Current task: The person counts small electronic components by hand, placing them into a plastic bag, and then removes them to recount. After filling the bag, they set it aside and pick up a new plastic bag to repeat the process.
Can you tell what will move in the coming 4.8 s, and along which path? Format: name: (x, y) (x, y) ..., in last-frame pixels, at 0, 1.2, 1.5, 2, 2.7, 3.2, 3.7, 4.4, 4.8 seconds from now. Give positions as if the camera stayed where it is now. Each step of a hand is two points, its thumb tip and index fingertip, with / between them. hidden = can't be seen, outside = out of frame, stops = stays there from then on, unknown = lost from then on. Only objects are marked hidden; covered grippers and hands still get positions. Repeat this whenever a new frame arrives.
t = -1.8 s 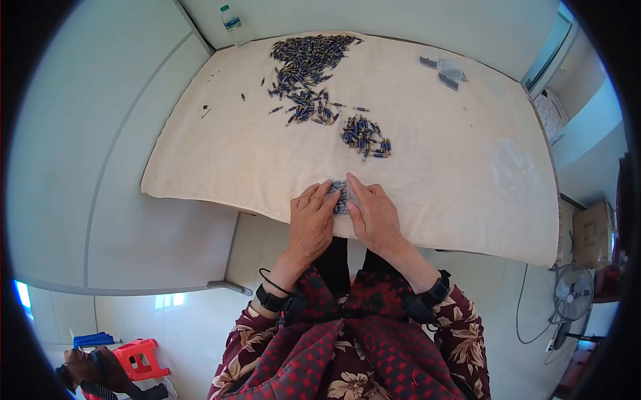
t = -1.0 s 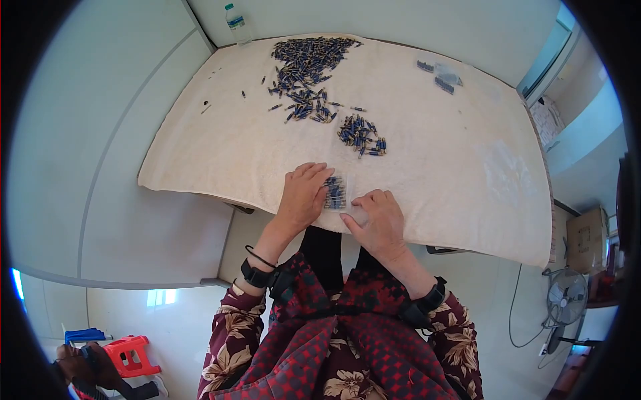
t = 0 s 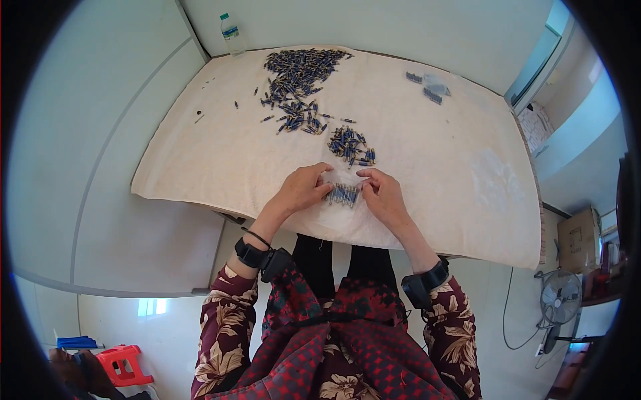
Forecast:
clear plastic bag of blue electronic components: (344, 190) (341, 201) (339, 203) (341, 204) (342, 199) stops
left hand: (327, 188)/(328, 170) (329, 195)/(326, 197) (327, 195)/(323, 197) (332, 213)/(331, 200) (329, 208)/(329, 203) (333, 199)/(336, 195) (332, 197)/(339, 194) (334, 195)/(341, 189) (335, 193)/(342, 188)
right hand: (363, 186)/(360, 178) (361, 194)/(364, 191) (359, 193)/(362, 190) (361, 198)/(363, 194) (363, 196)/(365, 192) (356, 188)/(356, 173) (358, 188)/(352, 196) stops

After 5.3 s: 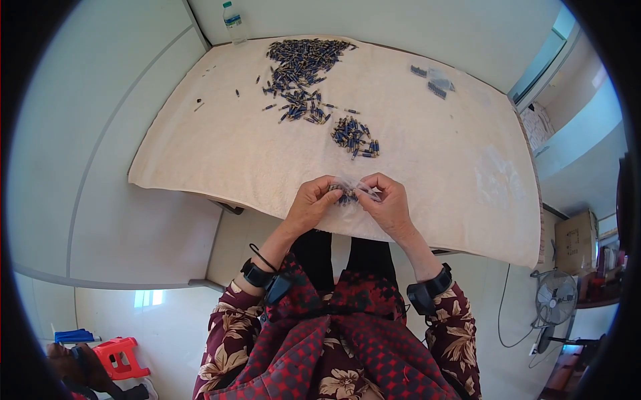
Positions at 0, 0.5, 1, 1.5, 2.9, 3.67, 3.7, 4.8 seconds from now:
left hand: (340, 195)/(345, 189) (342, 210)/(342, 198) (340, 208)/(341, 200) (339, 206)/(342, 196) (339, 205)/(342, 195) stops
right hand: (356, 194)/(359, 192) (356, 200)/(358, 196) (359, 193)/(356, 189) (360, 195)/(357, 186) (348, 200)/(352, 185) stops

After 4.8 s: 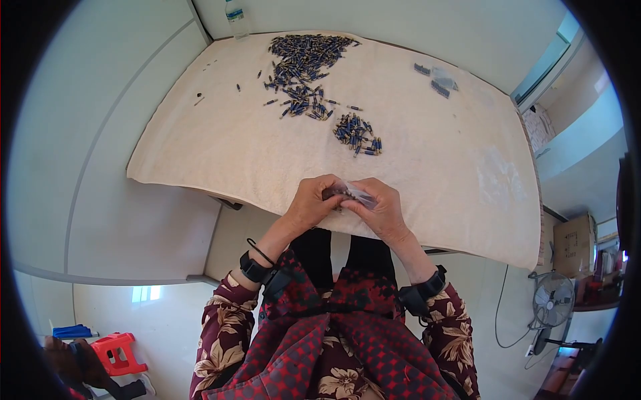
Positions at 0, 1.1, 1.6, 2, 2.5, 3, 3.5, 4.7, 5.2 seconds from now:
clear plastic bag of blue electronic components: (344, 193) (348, 194) (352, 198) (358, 199) (357, 196) (357, 196) (352, 207) stops
left hand: (342, 198)/(344, 192) (330, 192)/(334, 189) (335, 197)/(337, 182) (340, 202)/(343, 190) (336, 201)/(335, 187) (331, 194)/(331, 193) (322, 203)/(317, 195) (332, 200)/(333, 188) (337, 199)/(341, 184)
right hand: (347, 200)/(351, 188) (359, 187)/(357, 187) (364, 186)/(363, 195) (369, 189)/(363, 195) (377, 190)/(365, 189) (375, 197)/(360, 194) (380, 208)/(382, 184) (382, 194)/(387, 173) (381, 204)/(381, 171)

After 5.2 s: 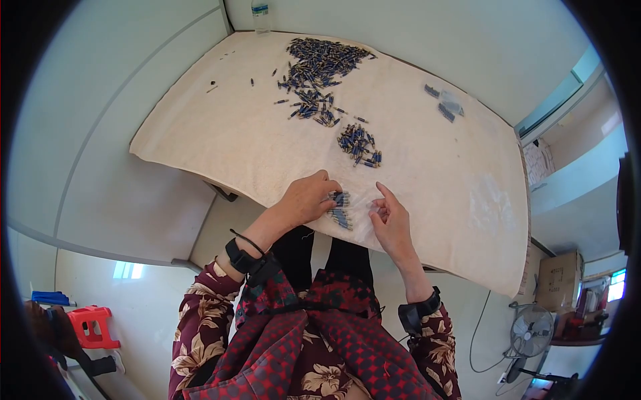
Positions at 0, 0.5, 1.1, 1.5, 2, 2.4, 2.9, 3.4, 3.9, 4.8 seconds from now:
clear plastic bag of blue electronic components: (348, 210) (342, 211) (334, 205) (342, 207) (342, 208) (341, 205) (340, 204) (340, 205) (341, 205) (336, 202)
left hand: (332, 204)/(338, 191) (322, 208)/(324, 192) (320, 203)/(323, 188) (322, 204)/(324, 190) (319, 204)/(323, 194) (320, 205)/(324, 195) (324, 228)/(328, 220) (330, 225)/(330, 218) (327, 227)/(332, 221) (325, 229)/(331, 221)
right hand: (373, 215)/(378, 183) (349, 203)/(347, 191) (338, 199)/(339, 189) (346, 202)/(345, 189) (348, 205)/(349, 196) (345, 224)/(340, 208) (344, 221)/(339, 206) (345, 219)/(339, 206) (345, 218)/(339, 205) (337, 215)/(335, 202)

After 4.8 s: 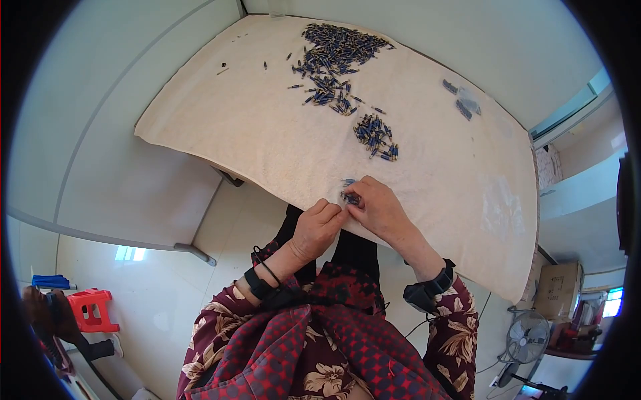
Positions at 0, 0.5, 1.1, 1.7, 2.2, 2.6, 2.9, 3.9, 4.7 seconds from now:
right hand: (351, 209)/(350, 195) (371, 221)/(371, 214) (369, 226)/(369, 217) (367, 226)/(363, 216) (361, 225)/(358, 214) (357, 223)/(354, 211) (352, 216)/(352, 208) (398, 218)/(396, 216) (378, 218)/(379, 216)

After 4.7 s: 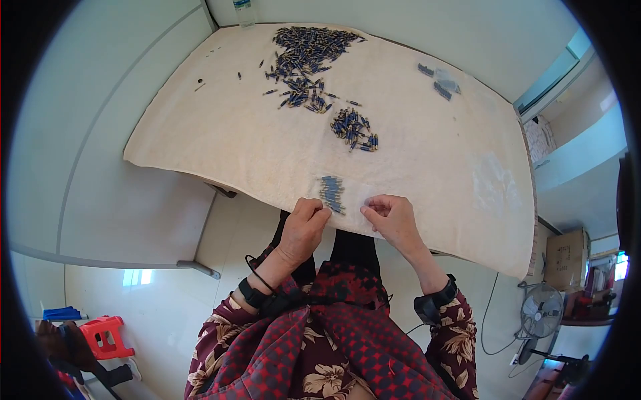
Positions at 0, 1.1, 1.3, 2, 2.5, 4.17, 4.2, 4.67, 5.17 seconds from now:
right hand: (363, 209)/(365, 208) (358, 205)/(357, 212) (357, 201)/(354, 210) (361, 201)/(353, 209) (359, 204)/(352, 209) (352, 209)/(345, 211) stops

